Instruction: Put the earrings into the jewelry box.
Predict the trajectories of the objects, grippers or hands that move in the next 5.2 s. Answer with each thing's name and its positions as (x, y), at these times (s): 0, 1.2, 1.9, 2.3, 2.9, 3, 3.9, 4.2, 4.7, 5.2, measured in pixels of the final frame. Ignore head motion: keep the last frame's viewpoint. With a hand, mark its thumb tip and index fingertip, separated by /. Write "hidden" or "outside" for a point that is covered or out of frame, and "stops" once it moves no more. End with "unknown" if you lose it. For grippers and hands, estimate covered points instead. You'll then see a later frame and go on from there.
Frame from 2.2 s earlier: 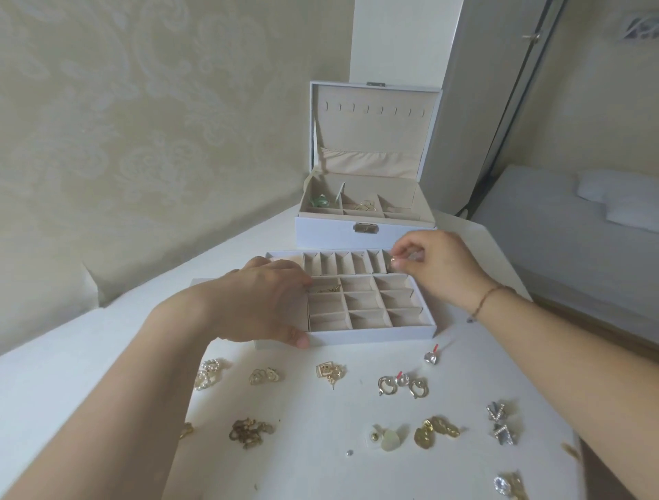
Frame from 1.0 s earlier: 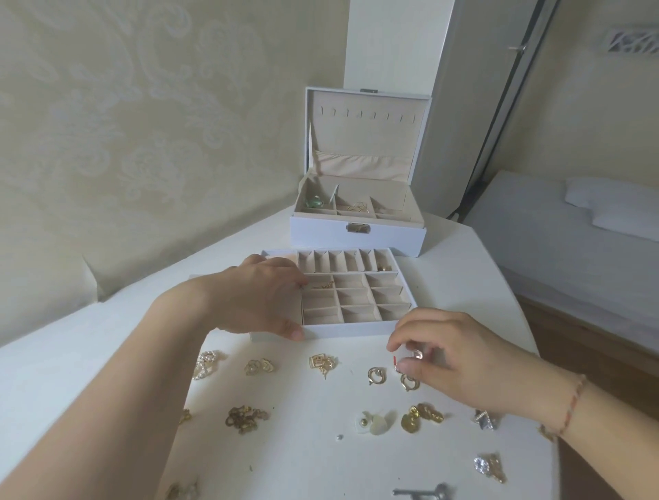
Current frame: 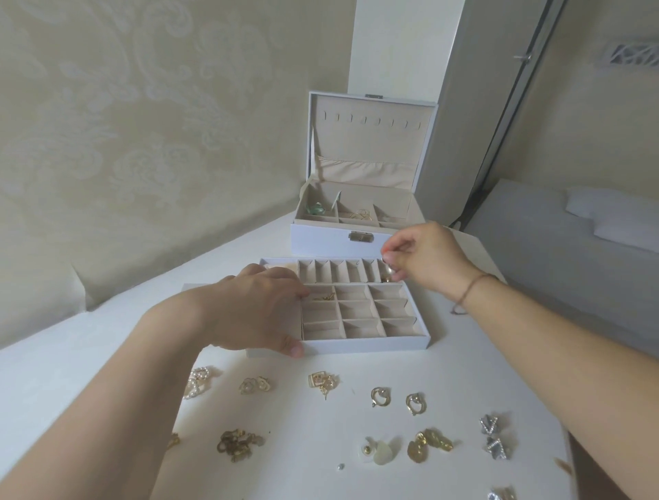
silver earrings with red tips: (388, 267) (369, 274) stops
pair of hoop earrings: (398, 400) (398, 400) (398, 400) (398, 400) (388, 396) (390, 406) (401, 409) (365, 286) (347, 297) (347, 297)
left hand: (308, 348)/(313, 289) (307, 347)/(313, 287) (305, 350)/(311, 291) (305, 350)/(314, 290) (315, 365)/(317, 295) (311, 354)/(318, 295) (308, 349)/(318, 292) (308, 349)/(316, 292) (301, 347)/(313, 292) (301, 345)/(314, 291)
right hand: (389, 259)/(386, 259) (372, 266)/(363, 269) (367, 278)/(362, 270) (385, 323)/(366, 304) (392, 402)/(366, 387) (393, 401)/(384, 391) (395, 411)/(399, 408) (357, 288)/(363, 289) (328, 366)/(305, 364) (357, 361)/(354, 369)

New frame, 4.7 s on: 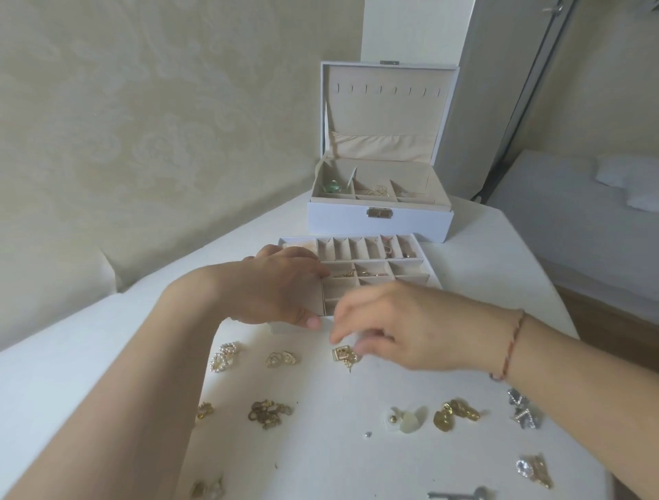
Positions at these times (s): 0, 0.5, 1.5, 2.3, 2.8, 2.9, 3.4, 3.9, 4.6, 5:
gold disc earrings: (455, 413) (455, 413) (455, 413) (425, 293) (421, 367) (420, 365) (415, 356) (341, 280) (341, 292) (341, 292)
pearl cluster earrings: (224, 356) (224, 356) (224, 356) (224, 356) (224, 356) (224, 356) (224, 356) (224, 356) (212, 367) (360, 270)
left hand: (324, 323)/(334, 269) (324, 321)/(334, 268) (321, 322)/(331, 270) (323, 319)/(334, 260) (324, 321)/(333, 266) (325, 321)/(334, 266) (307, 286)/(321, 256) (277, 275)/(290, 244) (262, 266)/(276, 242) (267, 263)/(292, 248)
right hand: (352, 341)/(329, 338) (381, 335)/(377, 343) (461, 453)/(423, 426) (431, 295)/(419, 292) (415, 376)/(415, 375) (417, 364)/(419, 370) (418, 346)/(417, 359) (339, 282)/(333, 279) (221, 347)/(213, 352) (354, 275)/(357, 271)

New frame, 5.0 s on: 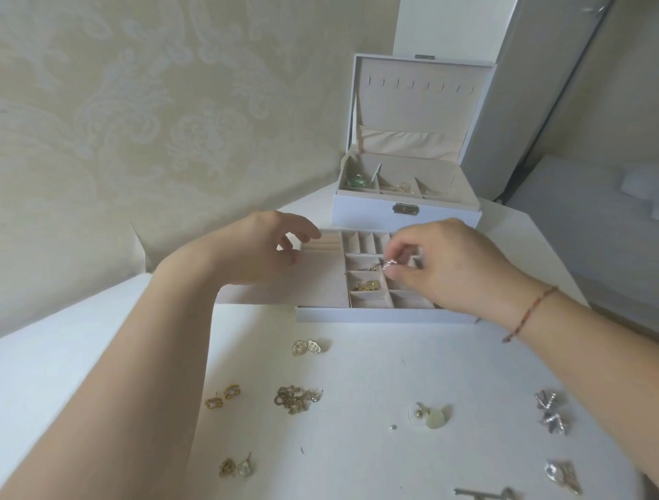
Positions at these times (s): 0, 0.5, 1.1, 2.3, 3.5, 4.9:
pearl cluster earrings: (389, 264) (399, 284) stops
small gold openwork earrings: (307, 346) (307, 346) (398, 244) stops
left hand: (296, 252)/(321, 238) (294, 255)/(321, 243) (299, 262)/(325, 247) (361, 315)/(370, 262) (353, 313)/(361, 253) (331, 290)/(345, 244)
right hand: (384, 268)/(387, 265) (295, 343)/(298, 327) (389, 234)/(390, 241) (573, 436)/(532, 404) (430, 346)/(421, 326) (410, 233)/(400, 233)

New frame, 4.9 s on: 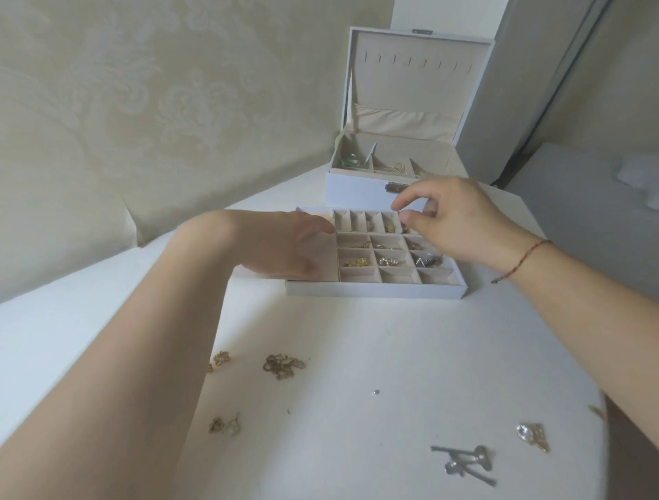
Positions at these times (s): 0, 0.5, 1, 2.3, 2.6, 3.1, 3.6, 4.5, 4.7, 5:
silver bar earrings: (465, 462) (465, 462) (453, 463) (371, 270) (353, 274) (362, 281) stops
crystal and gold earrings: (531, 435) (531, 435) (531, 435) (531, 435) (531, 435) (531, 435) (474, 367) (399, 280) (394, 282) (394, 282)
left hand: (321, 268)/(337, 224) (322, 275)/(339, 232) (323, 272)/(338, 230) (299, 254)/(315, 216) (304, 255)/(322, 221) (349, 277)/(358, 279) (335, 256)/(357, 257) (327, 259)/(348, 231) (318, 256)/(341, 228) (318, 257)/(339, 228)
right hand: (402, 213)/(392, 213) outside/(473, 461) (509, 476)/outside (385, 278)/(375, 280) (365, 273)/(357, 273) (474, 349)/(469, 350) (492, 426)/(511, 424) (413, 270)/(405, 271) (325, 346)/(314, 318) (267, 372)/(275, 361)

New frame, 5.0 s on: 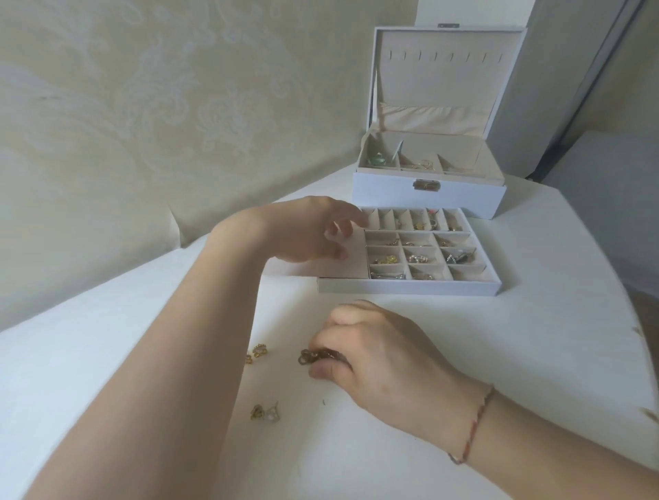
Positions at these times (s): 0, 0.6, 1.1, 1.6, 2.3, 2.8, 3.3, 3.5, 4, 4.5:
dark gold chain earrings: (319, 357) (345, 339) (344, 338) (481, 262) (477, 266) (473, 272) (469, 278) stops
gold and white flower stud earrings: (265, 413) (265, 413) (265, 413) (265, 413) (265, 413) (265, 413) (329, 306) (347, 275) (382, 217) (382, 219)
left hand: (346, 252)/(366, 223) (349, 251)/(367, 224) (350, 252)/(367, 225) (348, 252)/(366, 227) (349, 251)/(369, 227) (349, 249)/(369, 229) (332, 244)/(353, 219) (333, 243)/(353, 215) (318, 261)/(331, 213) (315, 261)/(322, 214)
right hand: (302, 361)/(308, 351) (375, 289)/(375, 316) (338, 333)/(352, 328) (455, 239)/(481, 263) (477, 270)/(459, 279) (458, 268)/(444, 272) (223, 419)/(230, 422) (318, 388)/(299, 393) (384, 212)/(372, 215) (419, 187)/(387, 191)

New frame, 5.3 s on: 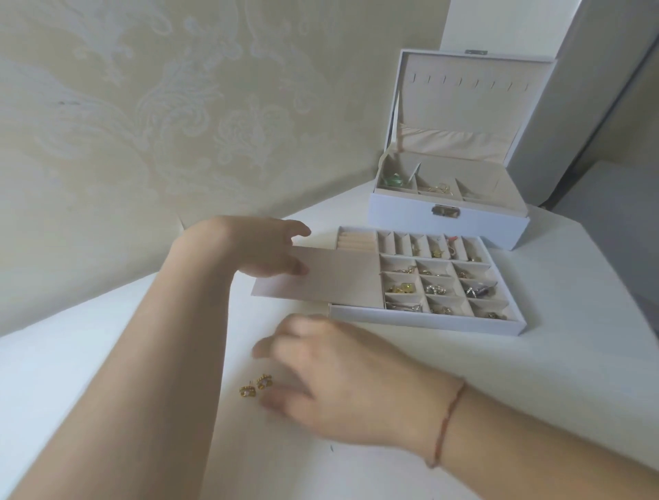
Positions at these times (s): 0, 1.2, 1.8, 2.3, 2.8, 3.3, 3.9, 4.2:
white jewelry tray with flap: (420, 280) (420, 280) (420, 280) (420, 280) (420, 280) (421, 280) (482, 339) (472, 340)
left hand: (311, 265)/(312, 226) (348, 127)/(333, 131) (486, 313)/(444, 279) (471, 301)/(453, 272) (482, 307)/(456, 271) (369, 219)/(342, 206) (401, 218)/(382, 207) (401, 209)/(404, 186)
right hand: (261, 385)/(250, 350) (483, 176)/(472, 178) (473, 295)/(482, 256) (488, 301)/(474, 266) (480, 289)/(471, 268) (507, 274)/(499, 264) (552, 449)/(544, 313) (527, 436)/(497, 305)

